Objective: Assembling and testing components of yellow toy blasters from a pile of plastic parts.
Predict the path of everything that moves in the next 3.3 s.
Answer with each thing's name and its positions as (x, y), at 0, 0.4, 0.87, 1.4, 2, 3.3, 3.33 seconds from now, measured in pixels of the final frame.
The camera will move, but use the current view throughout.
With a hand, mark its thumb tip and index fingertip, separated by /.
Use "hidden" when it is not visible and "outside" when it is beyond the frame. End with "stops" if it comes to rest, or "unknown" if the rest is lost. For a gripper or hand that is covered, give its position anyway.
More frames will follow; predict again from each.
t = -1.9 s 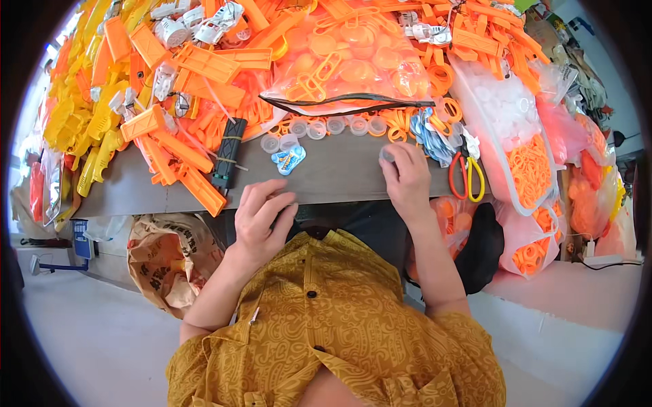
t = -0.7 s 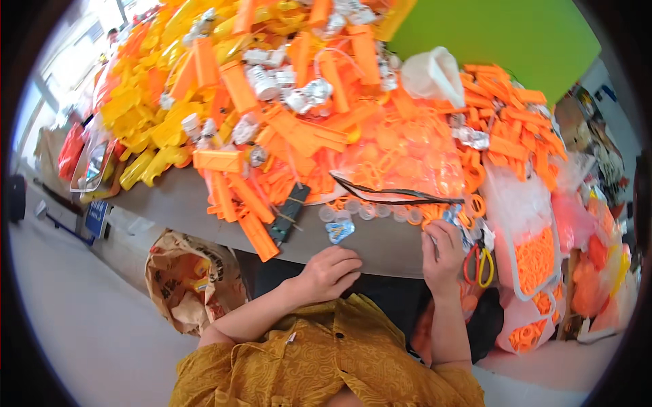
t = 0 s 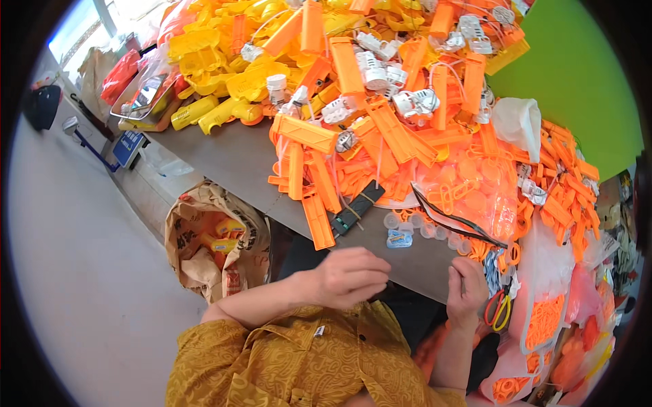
yellow toy blaster shell: (230, 113) (230, 113) (234, 110) (188, 107) (399, 314) (433, 256) (434, 256)
left hand: (379, 285)/(382, 278) (223, 138)/(214, 128) (215, 125)/(210, 107) (163, 130)/(159, 115) (420, 293)/(433, 286) (397, 294)/(407, 276) (397, 295)/(409, 276)
right hand: (453, 269)/(457, 264) (460, 275)/(461, 270) (452, 274)/(454, 270) (442, 277)/(445, 272) (402, 330)/(408, 318) (450, 281)/(457, 272) (454, 280)/(462, 271)

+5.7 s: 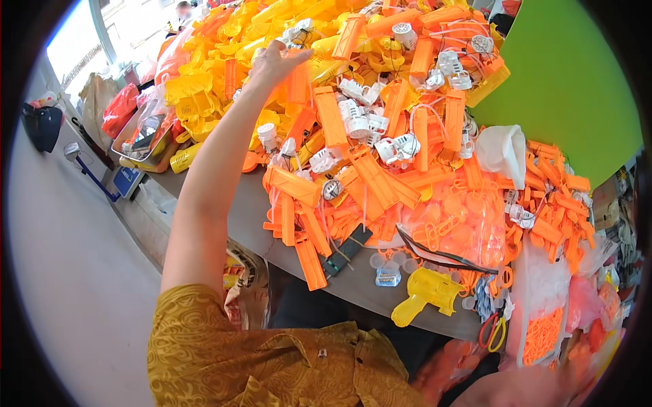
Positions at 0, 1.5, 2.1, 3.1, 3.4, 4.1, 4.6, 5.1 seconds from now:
white motor unit wired to orange battery holder: (295, 37) (399, 18) (489, 217) (554, 137) (560, 161) (533, 163) (520, 153) (552, 152)
white motor unit wired to orange battery holder: hidden hidden (544, 204) (576, 159) (585, 185) (582, 206) (586, 219) (588, 230)
left hand: (307, 54)/(282, 48) outside (505, 165)/(497, 160) (508, 161)/(513, 167) (512, 182)/(529, 197) (538, 224)/(550, 217) (523, 201)/(550, 176) (536, 209)/(572, 183)

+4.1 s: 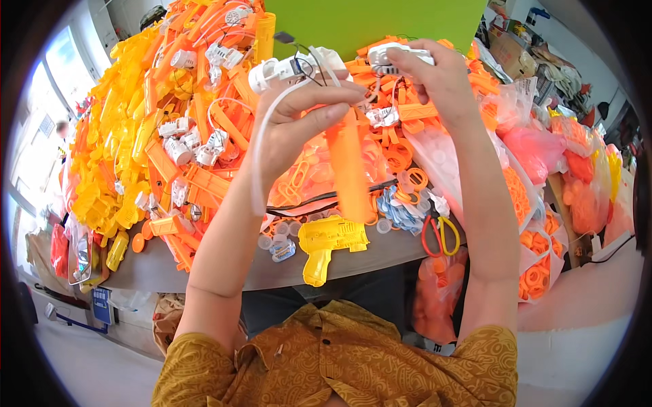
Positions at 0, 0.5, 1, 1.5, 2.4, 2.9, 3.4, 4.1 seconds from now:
white motor unit wired to orange battery holder: (280, 71) (267, 75) (237, 57) (264, 99) (252, 169) (309, 178) (315, 175) (293, 130)
white motor unit wired to orange battery holder: (399, 57) (404, 62) (381, 68) (409, 49) (441, 121) (393, 151) stops
left hand: (343, 113)/(357, 97) (314, 107)/(321, 63) (280, 108)/(297, 51) (272, 111)/(270, 49) (267, 162)/(281, 127) (275, 161)/(303, 135) (287, 175)/(312, 140) (278, 258)/(289, 199)
right hand: (391, 54)/(396, 57) (398, 57)/(400, 58) (379, 62)/(384, 46) (399, 49)/(411, 35) (432, 123)/(441, 117) (399, 156)/(393, 134) (323, 187)/(318, 162) (323, 150)/(312, 129)

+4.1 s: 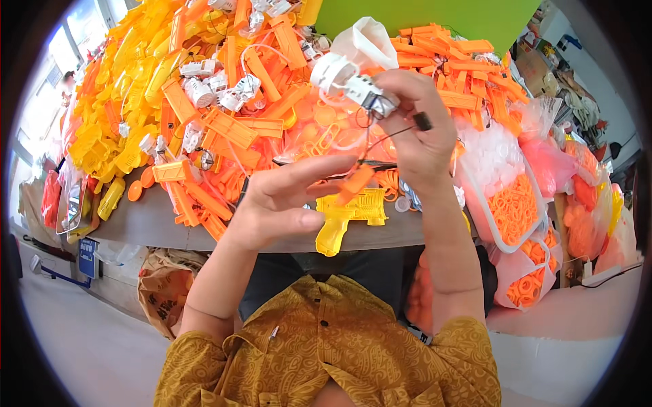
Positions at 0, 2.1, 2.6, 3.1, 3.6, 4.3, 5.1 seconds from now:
white motor unit wired to orange battery holder: (351, 83) (356, 70) (362, 185) (366, 186) (369, 183) (381, 187) (373, 192)
left hand: (317, 217)/(337, 153) (347, 78)/(351, 85) (364, 200)/(366, 177) (368, 197)/(361, 178) (368, 193)/(361, 175) (379, 198)/(374, 177) (373, 203)/(370, 181)
right hand: (376, 111)/(375, 86) (375, 106)/(376, 99) (365, 208)/(366, 213) (366, 209)/(370, 216) (369, 203)/(373, 210) (369, 208)/(375, 196) (364, 226)/(364, 211)

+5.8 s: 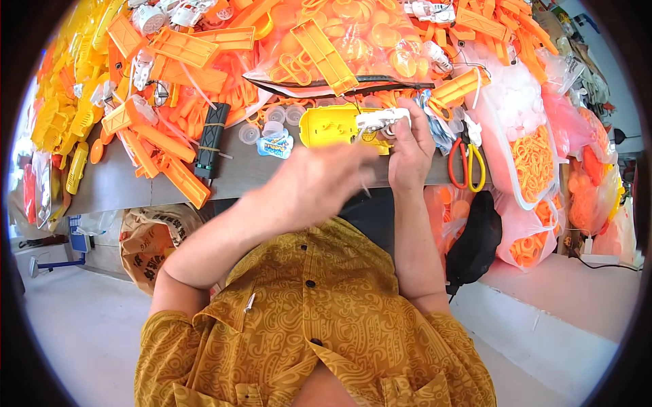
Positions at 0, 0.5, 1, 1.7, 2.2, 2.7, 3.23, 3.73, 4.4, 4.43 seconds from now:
yellow toy blaster shell: (334, 127) (334, 127) (334, 127) (334, 127) (339, 141) (343, 138) (349, 137) (355, 147) (361, 156) (362, 157)
white motor unit wired to orange battery holder: (382, 120) (382, 125) (377, 126) (373, 125) (372, 124) (375, 124) (372, 118) (361, 119) stops
left hand: (360, 177)/(373, 148) (329, 82)/(353, 70) (325, 150)/(338, 104) (324, 134)/(320, 113) (330, 128)/(327, 106) (330, 131)/(325, 112) (328, 133)/(329, 118) (344, 132)/(339, 116) (346, 146)/(340, 137) (347, 146)/(342, 138)
right hand: (401, 119)/(401, 101) (405, 125)/(401, 105) (398, 126)/(397, 107) (390, 126)/(391, 108) (389, 125)/(391, 108) (393, 127)/(392, 110) (395, 125)/(393, 115) (376, 113)/(366, 108) (358, 120)/(360, 106) (359, 120)/(361, 107)

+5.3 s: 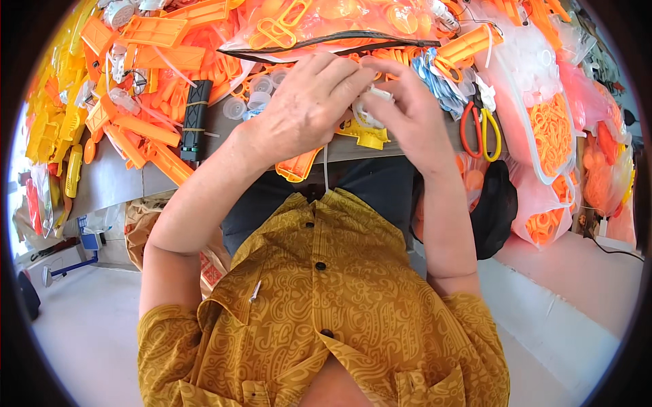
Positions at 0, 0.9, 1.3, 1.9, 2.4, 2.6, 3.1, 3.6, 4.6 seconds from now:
yellow toy blaster shell: (359, 132) (359, 81) (349, 73) (339, 74) (339, 81) (339, 83) (339, 79) (329, 82) (329, 99)
white motor unit wired to orange battery holder: (372, 105) (332, 63) (330, 60) (321, 53) (329, 59) (332, 54) (329, 52) (319, 55) (366, 88)
left hand: (344, 104)/(370, 80) (324, 87)/(326, 44) (316, 85)/(321, 44) (308, 84)/(311, 41) (308, 86)/(310, 46) (312, 83)/(314, 44) (305, 81)/(307, 47) (307, 87)/(306, 53) (333, 215)/(329, 199)
right hand: (370, 100)/(373, 69) (351, 112)/(365, 39) (346, 95)/(362, 30) (338, 90)/(356, 29) (335, 102)/(358, 37) (340, 100)/(359, 34) (333, 91)/(358, 28) (314, 108)/(354, 42) (475, 144)/(488, 130)

